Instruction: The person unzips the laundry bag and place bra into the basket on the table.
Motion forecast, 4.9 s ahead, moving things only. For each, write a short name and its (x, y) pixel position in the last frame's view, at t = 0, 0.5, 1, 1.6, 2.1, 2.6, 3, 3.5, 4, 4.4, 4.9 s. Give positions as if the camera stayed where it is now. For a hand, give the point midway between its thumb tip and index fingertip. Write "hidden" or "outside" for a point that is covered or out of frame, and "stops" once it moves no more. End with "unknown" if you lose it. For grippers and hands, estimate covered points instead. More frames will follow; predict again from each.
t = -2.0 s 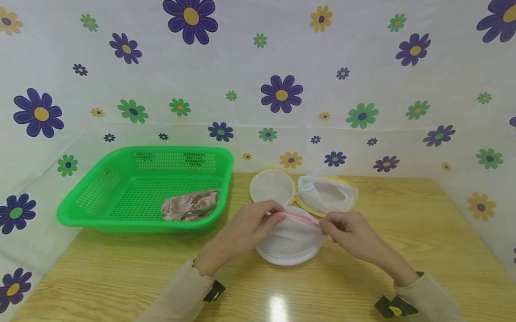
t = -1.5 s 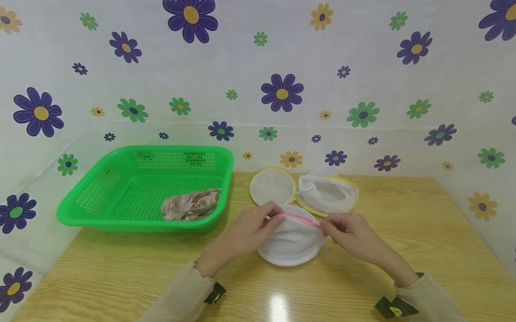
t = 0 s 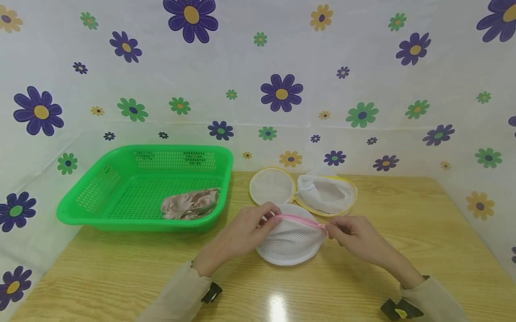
left hand: (272, 216) (271, 215) (271, 215) (271, 214) (270, 214) (270, 215) (270, 215) (270, 215) (270, 214) (275, 218) (286, 227)
right hand: (316, 228) (319, 229) (320, 230) (321, 230) (322, 233) (323, 234) (323, 234) (323, 235) (322, 237) (322, 236) (312, 218)

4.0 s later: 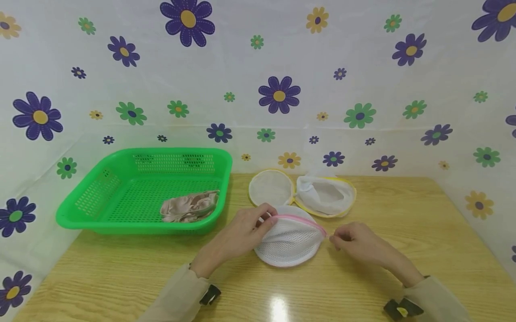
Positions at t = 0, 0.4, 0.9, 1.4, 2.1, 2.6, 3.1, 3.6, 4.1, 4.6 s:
white mesh laundry bag with pink zipper: (289, 239) (292, 240) (294, 242) (296, 244) (287, 240) (289, 242) (289, 247) (288, 251) (295, 255) (301, 257)
dusty pink bra: hidden hidden hidden hidden (302, 232) (297, 225) (296, 230) (291, 232) (302, 229) (308, 218)
left hand: (268, 216) (274, 220) (285, 228) (285, 219) (253, 222) (269, 245) (264, 252) (263, 254) (267, 250) (268, 247)
right hand: (321, 238) (321, 237) (310, 219) (303, 221) (319, 221) (290, 231) (290, 234) (290, 239) (302, 227) (316, 215)

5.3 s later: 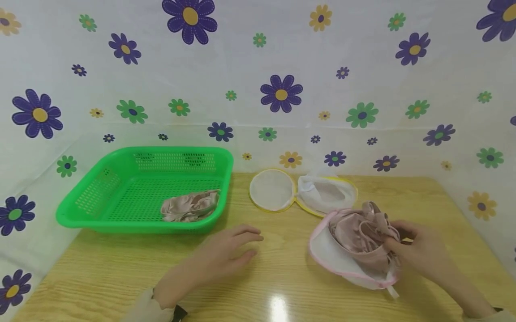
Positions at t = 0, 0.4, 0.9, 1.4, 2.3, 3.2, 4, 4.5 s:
white mesh laundry bag with pink zipper: (347, 260) (388, 241) (398, 230) (411, 219) stops
dusty pink bra: (364, 235) (406, 219) (414, 204) (423, 187) (363, 170) (293, 174) (230, 165) (201, 169)
left hand: (251, 240) (217, 231) (185, 221) (170, 220) stops
right hand: (365, 228) (408, 216) (417, 201) (422, 187) (368, 172) (302, 172) (242, 163) (214, 166)

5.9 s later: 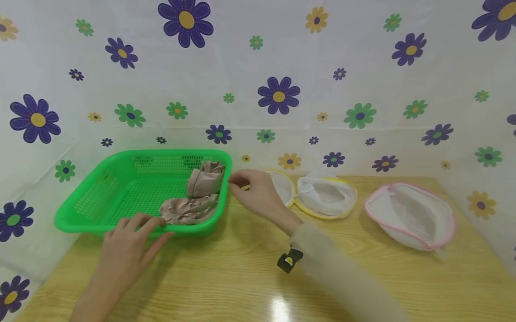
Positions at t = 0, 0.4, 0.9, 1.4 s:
right hand: (223, 182) (260, 198) (337, 220) (388, 228)

